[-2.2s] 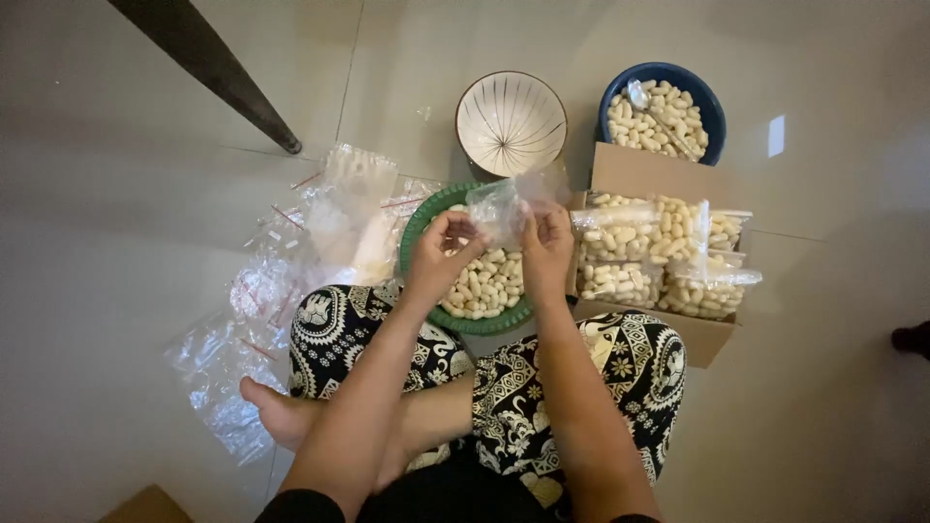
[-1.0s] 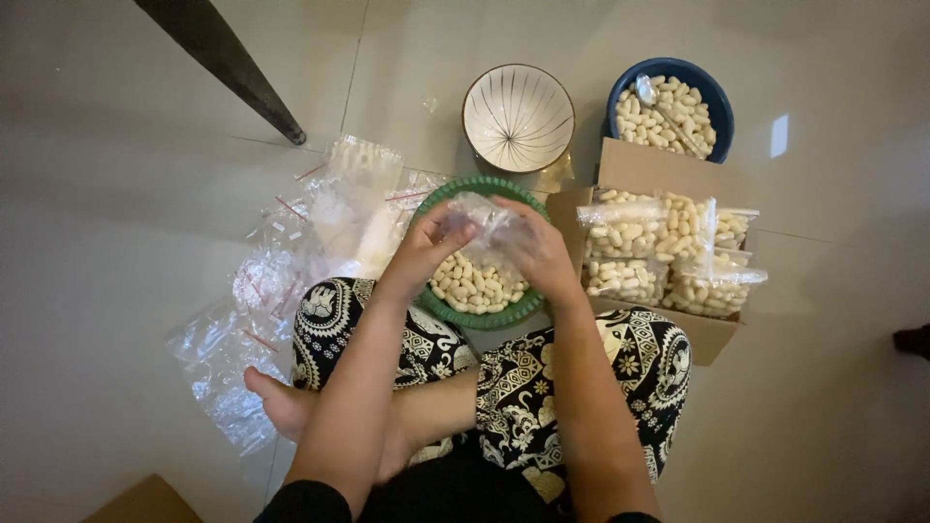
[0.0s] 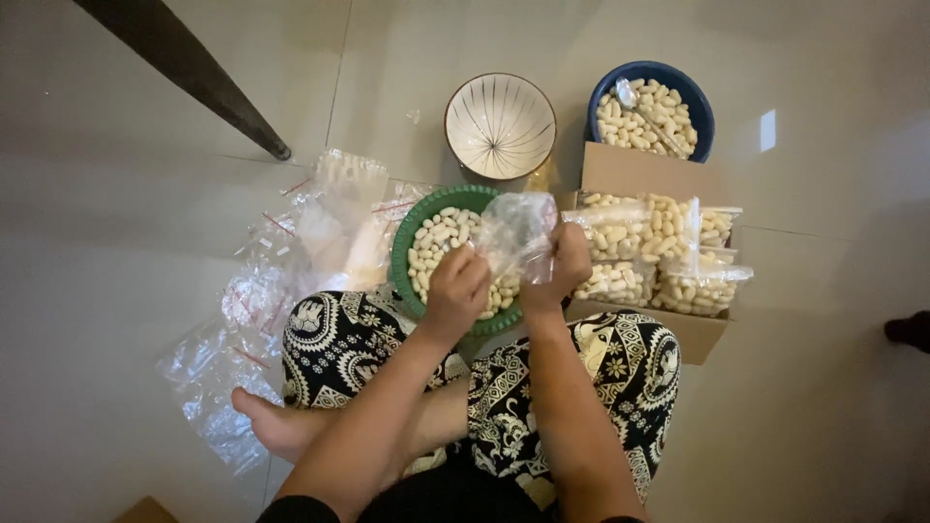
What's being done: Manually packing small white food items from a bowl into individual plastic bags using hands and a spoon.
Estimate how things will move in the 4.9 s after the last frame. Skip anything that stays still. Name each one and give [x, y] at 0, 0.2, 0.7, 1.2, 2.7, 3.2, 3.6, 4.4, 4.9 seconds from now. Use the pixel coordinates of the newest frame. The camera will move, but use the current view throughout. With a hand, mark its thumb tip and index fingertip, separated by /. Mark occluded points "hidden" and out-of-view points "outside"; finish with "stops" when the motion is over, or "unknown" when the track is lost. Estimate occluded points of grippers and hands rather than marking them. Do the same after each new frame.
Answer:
small clear plastic bag: [517, 235] [520, 232] [515, 230] [481, 214] [486, 223] [488, 257] [484, 255] [498, 301] [507, 317]
left hand: [483, 255]/[474, 286] [498, 255]/[488, 267] [480, 259]/[476, 283] [455, 240]/[463, 231] [474, 245]/[473, 277] [464, 245]/[453, 246] [447, 235]/[446, 228] [481, 275]/[477, 289] [488, 312]/[500, 301]
right hand: [551, 221]/[545, 248] [544, 220]/[543, 246] [553, 226]/[551, 250] [495, 242]/[505, 237] [513, 239]/[516, 258] [507, 241]/[527, 243] [520, 272]/[515, 234] [525, 233]/[515, 246] [523, 235]/[528, 254]

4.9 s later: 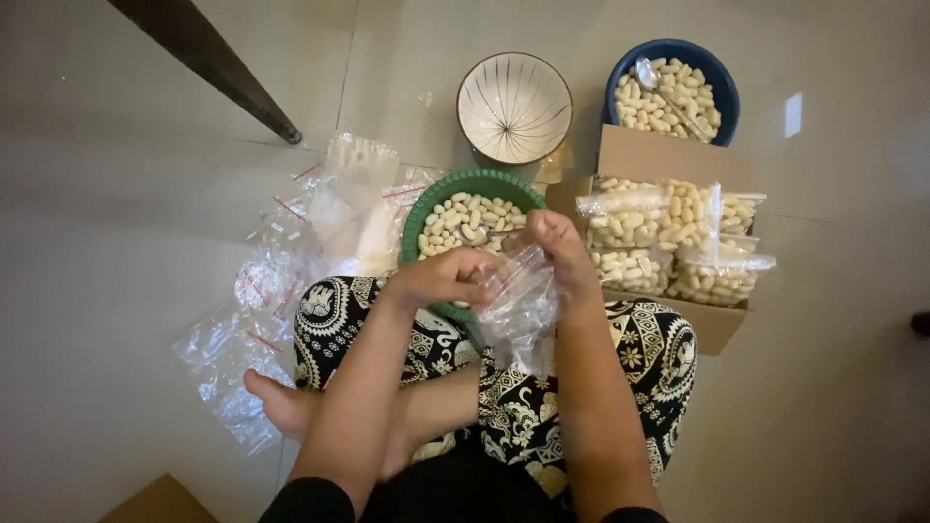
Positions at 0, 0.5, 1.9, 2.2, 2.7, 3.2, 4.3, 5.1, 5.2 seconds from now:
small clear plastic bag: [517, 305] [489, 206] [494, 214] [499, 211] [510, 212] [509, 214] [476, 230] stops
left hand: [499, 300]/[511, 290] [466, 234]/[470, 215] [463, 239]/[476, 220] [459, 230]/[478, 202] [467, 221]/[480, 200] [438, 214]/[463, 209] [438, 241]/[459, 208] [458, 224]/[466, 219] [455, 222]/[468, 212]
right hand: [534, 222]/[539, 243] [560, 192]/[538, 194] [531, 202]/[527, 192] [551, 191]/[541, 186] [563, 188]/[556, 190] [588, 185]/[578, 173] [488, 227]/[496, 220] [497, 208]/[497, 203] [493, 209]/[493, 205]

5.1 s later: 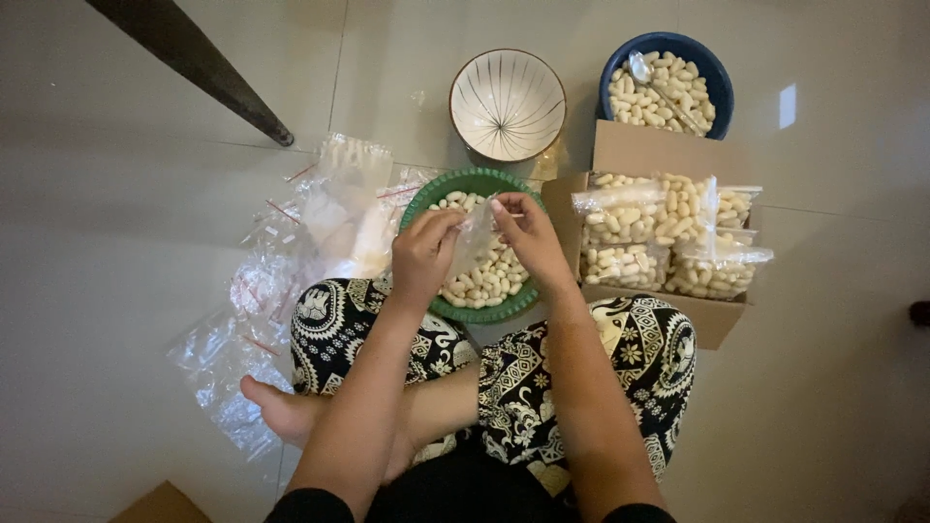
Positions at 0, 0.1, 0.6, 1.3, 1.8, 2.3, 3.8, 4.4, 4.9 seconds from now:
small clear plastic bag: [472, 238] [471, 235] [477, 230] [488, 199] [485, 202] [497, 212] [473, 246] [485, 295] [470, 294]
left hand: [454, 225]/[462, 219] [451, 223]/[465, 212] [441, 219]/[460, 207] [470, 237]/[470, 211] [480, 245]/[462, 199] [484, 248]/[466, 187] [473, 256]/[479, 243] [473, 281]/[461, 279] [476, 255]/[454, 260]
right hand: [494, 208]/[494, 203] [490, 209]/[490, 204] [507, 202]/[511, 202] [488, 227]/[501, 210] [509, 208]/[522, 212] [533, 192]/[542, 198] [489, 234]/[480, 215] [491, 238]/[496, 260] [484, 256]/[483, 257]

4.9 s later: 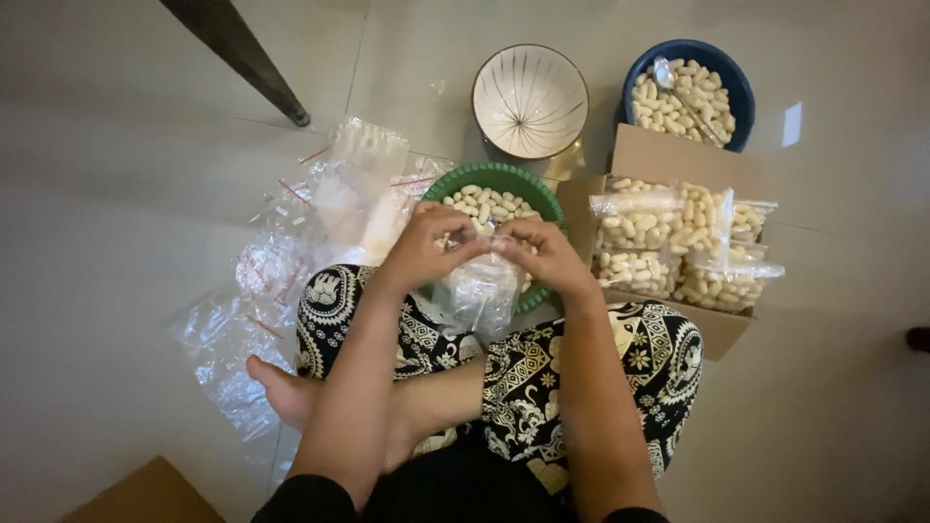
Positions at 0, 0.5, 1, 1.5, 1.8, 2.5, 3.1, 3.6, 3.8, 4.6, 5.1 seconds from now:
small clear plastic bag: [481, 288] [500, 222] [487, 205] [477, 228] [487, 206] [497, 193] [483, 184] [479, 198] [472, 208] [489, 242] [455, 208]
metal spoon: [491, 225] hidden hidden hidden hidden hidden hidden hidden hidden hidden [518, 223]
left hand: [490, 248]/[467, 252] [460, 204]/[459, 203] [459, 212]/[439, 178] [440, 184]/[430, 173] [447, 197]/[444, 188] [444, 207]/[443, 177] [476, 223]/[470, 226] [464, 222]/[460, 226] [462, 227]/[456, 231] [494, 281]/[499, 198] [465, 250]/[457, 183]
right hand: [497, 250]/[496, 251] [538, 203]/[532, 182] [515, 215]/[515, 223] [499, 234]/[499, 189] [506, 221]/[508, 176] [508, 220]/[526, 162] [495, 218]/[497, 171] [504, 217]/[534, 191] [509, 215]/[523, 196] [526, 229]/[505, 213] [551, 221]/[559, 208]

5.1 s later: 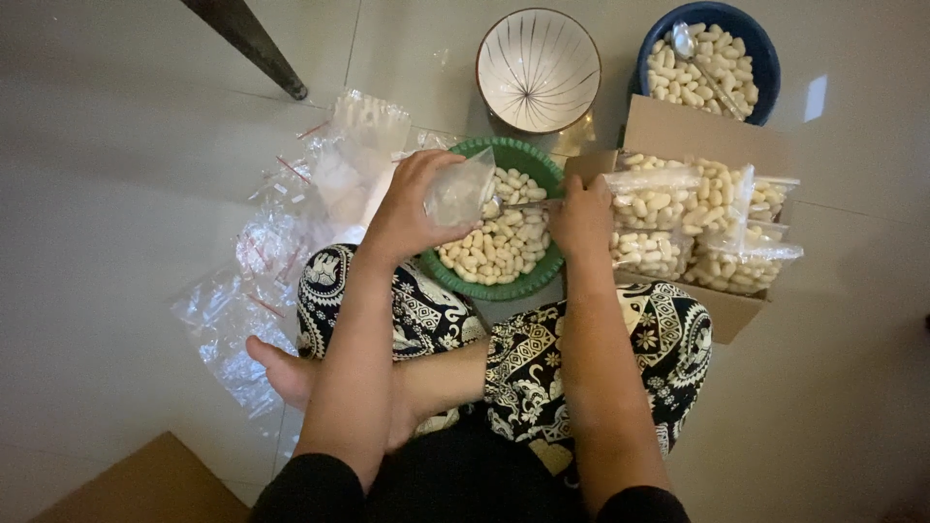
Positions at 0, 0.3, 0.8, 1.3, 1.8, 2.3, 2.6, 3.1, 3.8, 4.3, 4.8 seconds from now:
small clear plastic bag: [459, 189] [452, 186] [449, 182] [452, 191] [479, 205] [453, 182] [455, 187] [454, 183] [477, 203] [488, 209] [477, 199]
metal spoon: [526, 205] [522, 200] [511, 186] [548, 184] [522, 186] [566, 169] [525, 179] [515, 197] [568, 189] [522, 194] [587, 170]
left hand: [470, 232]/[461, 162] [467, 225]/[452, 157] [464, 220]/[448, 155] [453, 223]/[444, 162] [481, 234]/[477, 174] [467, 215]/[447, 158] [467, 220]/[449, 162] [464, 217]/[448, 159] [486, 234]/[477, 177] [491, 242]/[483, 185] [486, 232]/[471, 176]
right hand: [560, 203]/[569, 189] [564, 201]/[575, 192] [546, 169]/[536, 178] [617, 159]/[584, 171] [563, 170]/[541, 175] [603, 172]/[599, 161] [549, 168]/[546, 171] [553, 175]/[540, 191] [649, 157]/[611, 182] [556, 183]/[535, 182] [665, 168]/[630, 179]

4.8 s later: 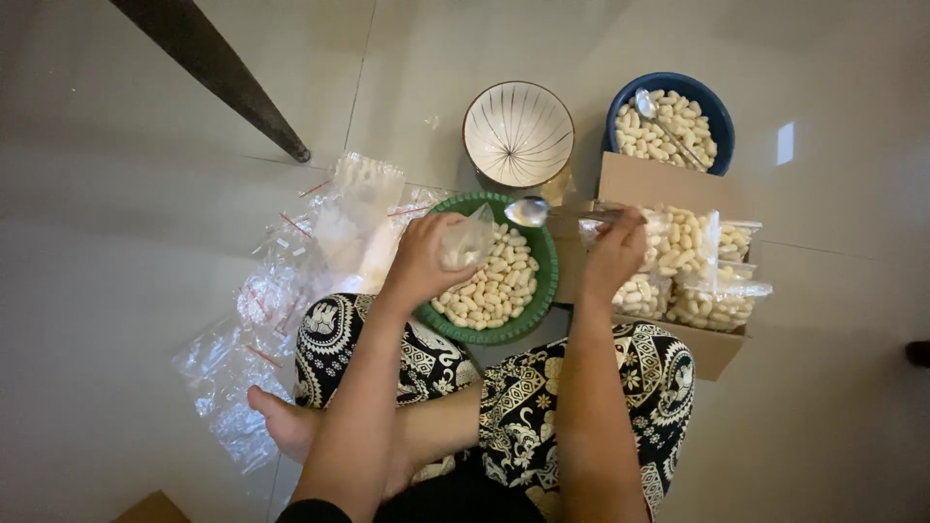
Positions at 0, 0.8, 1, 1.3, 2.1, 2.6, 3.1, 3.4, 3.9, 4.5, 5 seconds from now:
small clear plastic bag: [466, 241] [466, 242] [460, 233] [441, 217] [479, 252] [472, 244] [483, 244] [454, 224] [447, 218] [454, 224] [458, 231]
metal spoon: [567, 214] [500, 236] [496, 240] [502, 232] [544, 231] [540, 229] [522, 232] [557, 209] [480, 240] [527, 233] [493, 250]
left hand: [476, 272]/[461, 221] [484, 272]/[467, 223] [478, 265]/[458, 215] [462, 243]/[435, 200] [481, 279]/[477, 225] [473, 273]/[472, 219] [487, 269]/[477, 219] [469, 250]/[443, 199] [472, 245]/[439, 197] [469, 251]/[444, 204] [467, 259]/[453, 208]
right hand: [636, 211]/[606, 221] [514, 217]/[511, 220] [508, 219]/[505, 225] [545, 210]/[532, 218] [612, 205]/[581, 215] [609, 209]/[581, 219] [559, 212]/[552, 222] [640, 225]/[609, 219] [511, 216]/[491, 230] [565, 203]/[551, 217] [514, 216]/[509, 245]

